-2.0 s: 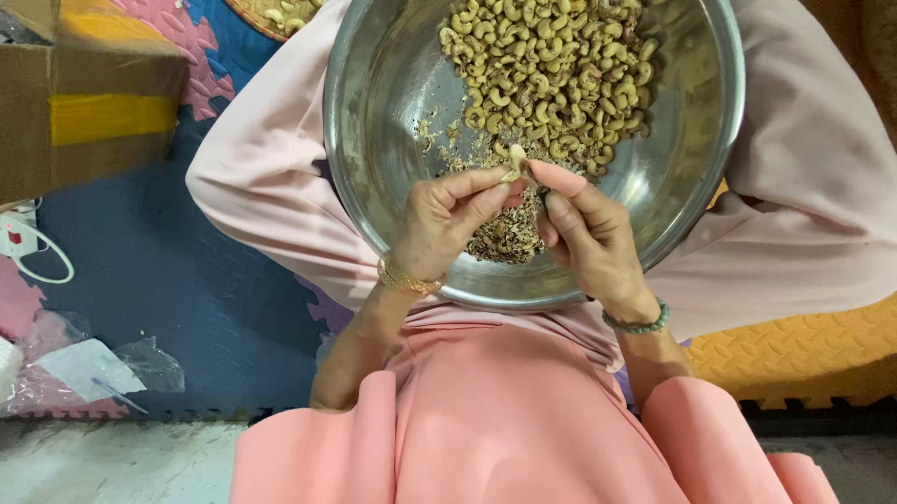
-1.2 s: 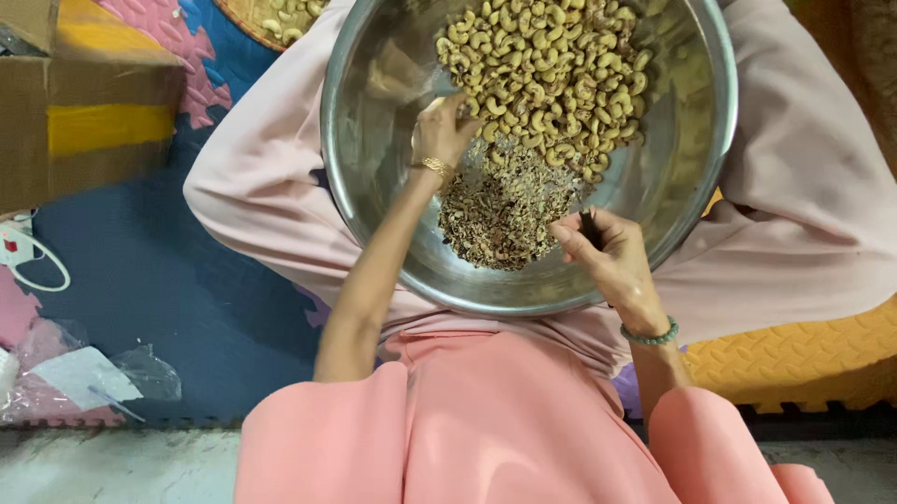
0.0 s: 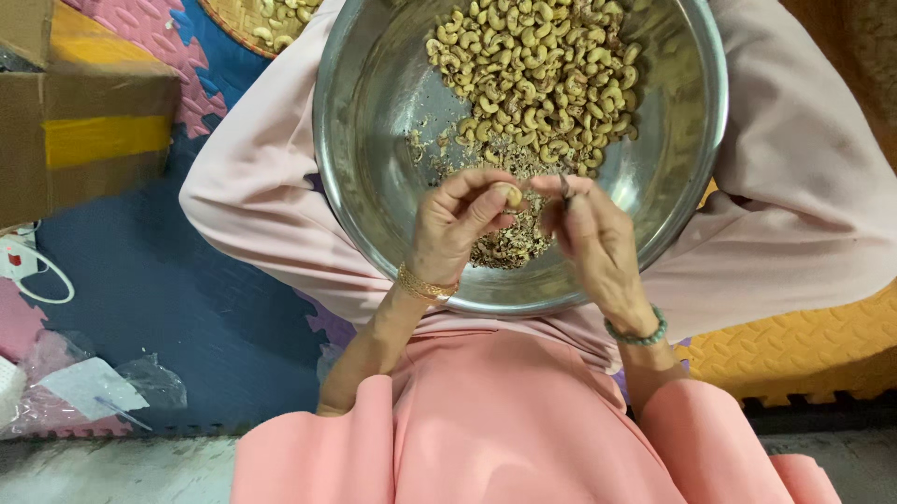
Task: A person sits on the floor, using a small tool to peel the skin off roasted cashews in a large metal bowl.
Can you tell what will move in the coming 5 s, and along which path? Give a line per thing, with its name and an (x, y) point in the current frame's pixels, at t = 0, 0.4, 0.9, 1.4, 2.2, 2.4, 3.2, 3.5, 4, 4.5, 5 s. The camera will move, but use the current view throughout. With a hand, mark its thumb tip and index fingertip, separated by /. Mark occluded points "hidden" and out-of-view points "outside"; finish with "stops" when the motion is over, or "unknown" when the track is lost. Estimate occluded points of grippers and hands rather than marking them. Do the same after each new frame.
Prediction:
small black-handled peeling knife: (566, 193) (544, 215) (538, 226) (536, 238) (531, 227) (528, 226) (515, 225) (519, 226) (516, 231) (514, 230) (518, 221)
cashew nut: (510, 196) (514, 195) (511, 201) (508, 213) (500, 206) (498, 206) (490, 209) (490, 210) (493, 212) (490, 212) (494, 198)
left hand: (500, 198)/(510, 177) (511, 219)/(509, 175) (512, 219)/(517, 173) (496, 218)/(512, 180) (488, 202)/(498, 174) (489, 201)/(495, 179) (478, 199)/(485, 182) (479, 198)/(487, 183) (483, 200)/(492, 186) (481, 199)/(490, 184) (478, 192)/(482, 172)
right hand: (568, 198)/(537, 181) (549, 220)/(531, 183) (550, 232)/(526, 199) (553, 242)/(523, 211) (538, 238)/(521, 190) (537, 236)/(517, 193) (522, 235)/(505, 189) (529, 238)/(508, 186) (525, 241)/(509, 189) (519, 236)/(502, 213) (524, 232)/(509, 185)

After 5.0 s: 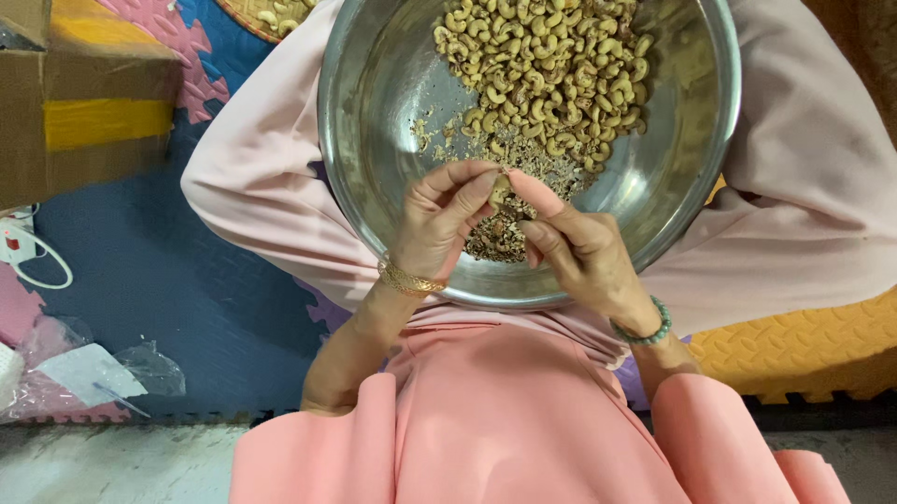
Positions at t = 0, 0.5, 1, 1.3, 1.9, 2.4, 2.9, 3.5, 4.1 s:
right hand: (530, 225)/(515, 177) (519, 217)/(512, 167) (530, 220)/(516, 172) (535, 216)/(523, 165) (532, 223)/(518, 168) (529, 223)/(516, 167) (526, 210)/(507, 182) (542, 205)/(518, 163) (529, 212)/(513, 172)

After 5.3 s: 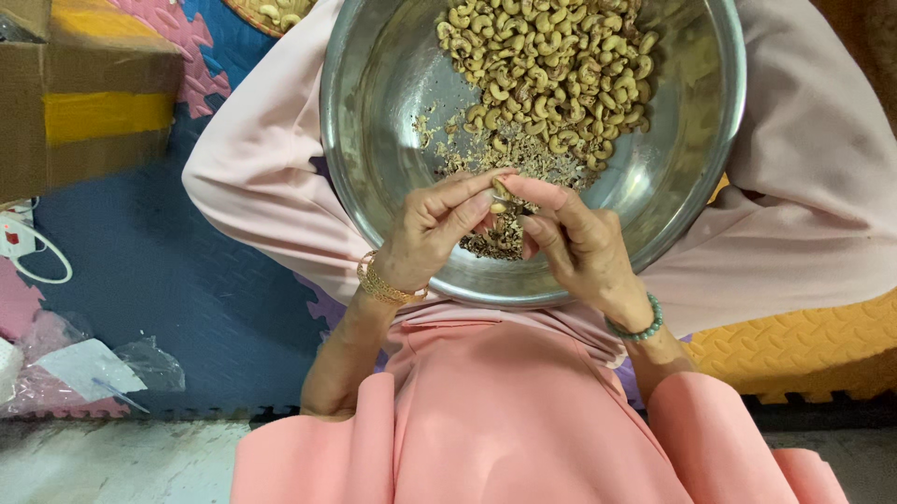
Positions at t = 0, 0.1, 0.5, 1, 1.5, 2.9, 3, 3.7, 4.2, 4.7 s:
small black-handled peeling knife: (523, 209) (522, 209) (517, 203) (590, 211) (588, 223) (592, 224) (592, 224) (584, 222) (543, 198) (533, 205)
cashew nut: (499, 196) (500, 196) (499, 199) (349, 2) hidden hidden hidden hidden hidden hidden
cashew nut: hidden hidden hidden hidden hidden (484, 155) (478, 154) (431, 124) (486, 152) (506, 173)
left hand: (486, 199)/(506, 166) (487, 198)/(506, 164) (489, 202)/(506, 169) outside (483, 97)/(489, 100) (481, 158)/(522, 123) (474, 156)/(516, 115) (431, 119)/(446, 94) (474, 157)/(488, 129) (488, 171)/(505, 149)
right hand: (529, 220)/(511, 179) (529, 218)/(511, 180) (527, 203)/(504, 173) (589, 169)/(584, 131) (583, 183)/(566, 162) (594, 187)/(586, 145) (593, 187)/(584, 147) (584, 191)/(573, 152) (547, 207)/(537, 154) (536, 211)/(526, 151)

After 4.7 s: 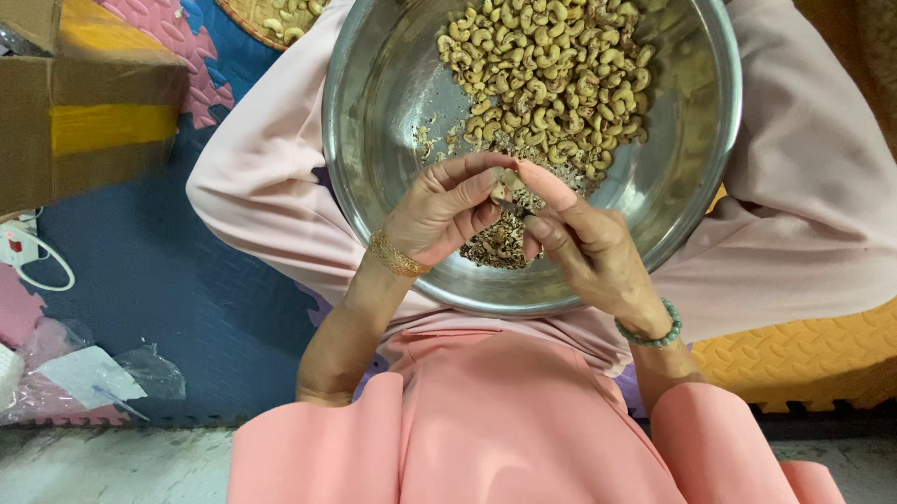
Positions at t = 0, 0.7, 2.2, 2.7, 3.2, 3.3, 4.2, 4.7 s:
small black-handled peeling knife: (531, 216) (532, 218) (528, 204) (550, 192) (585, 206) (585, 204) (579, 205) (576, 205)
cashew nut: (505, 183) (510, 192) (506, 186) (494, 143) hidden hidden hidden hidden
left hand: (487, 181)/(503, 160) (494, 187)/(507, 167) (493, 182)/(501, 161) (489, 151)/(496, 128) (371, 2)/(375, 41) (464, 102)/(470, 92) (512, 151)/(510, 140) (505, 157)/(509, 149)
right hand: (535, 222)/(524, 163) (541, 225)/(524, 174) (534, 212)/(530, 154) (549, 202)/(543, 160) (588, 193)/(585, 155) (589, 191)/(584, 156) (585, 196)/(576, 164) (580, 197)/(569, 168)

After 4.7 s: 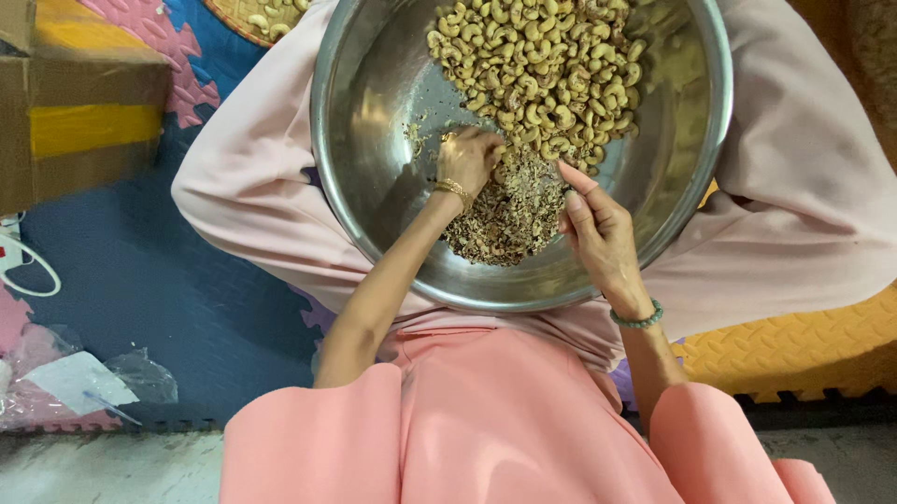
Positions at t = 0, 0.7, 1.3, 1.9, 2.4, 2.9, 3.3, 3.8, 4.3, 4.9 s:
small black-handled peeling knife: (569, 203) (548, 218) (545, 230) (542, 233) (539, 235) (552, 215) (563, 199) (550, 213) (531, 224) (527, 221)
cashew nut: hidden (517, 196) (519, 211) (511, 215) (513, 216) (507, 217) (503, 193) (495, 195) (494, 201) (495, 190)
left hand: (498, 154)/(502, 146) (504, 201)/(520, 172) (507, 204)/(522, 183) (500, 209)/(515, 190) (503, 210)/(519, 189) (497, 213)/(513, 193) (490, 203)/(501, 174) (490, 212)/(487, 192) (485, 203)/(494, 181) (484, 189)/(494, 166)
right hand: (573, 195)/(562, 166) (551, 227)/(536, 177) (554, 239)/(536, 188) (548, 229)/(526, 201) (554, 244)/(532, 193) (556, 232)/(525, 202) (569, 209)/(561, 163) (556, 222)/(546, 175) (544, 233)/(520, 197) (540, 229)/(522, 187)

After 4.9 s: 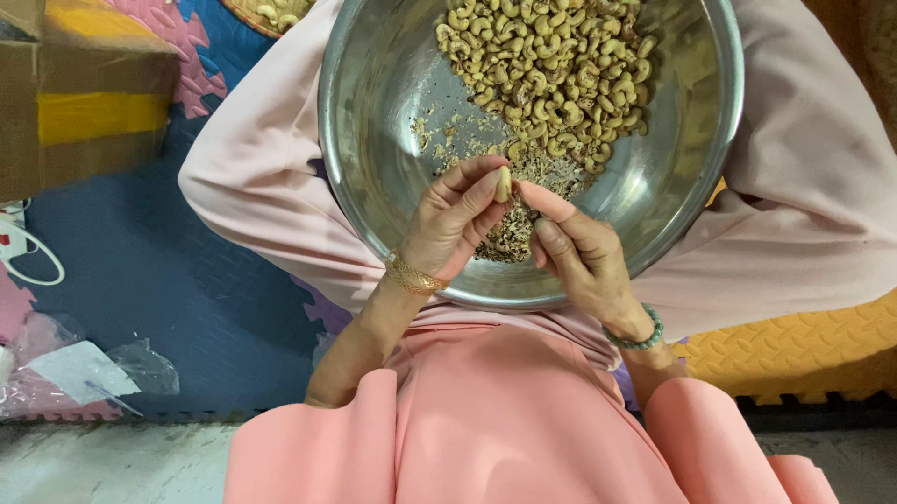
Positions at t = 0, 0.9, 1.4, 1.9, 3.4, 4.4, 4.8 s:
small black-handled peeling knife: (534, 214) (529, 209) (537, 196) (580, 229) (573, 229) (540, 233) (538, 233)
right hand: (547, 223)/(530, 180) (537, 219)/(524, 181) (544, 200)/(528, 162) (577, 196)/(560, 170) (548, 203)/(546, 174) (549, 241)/(531, 205) (548, 240)/(532, 206)

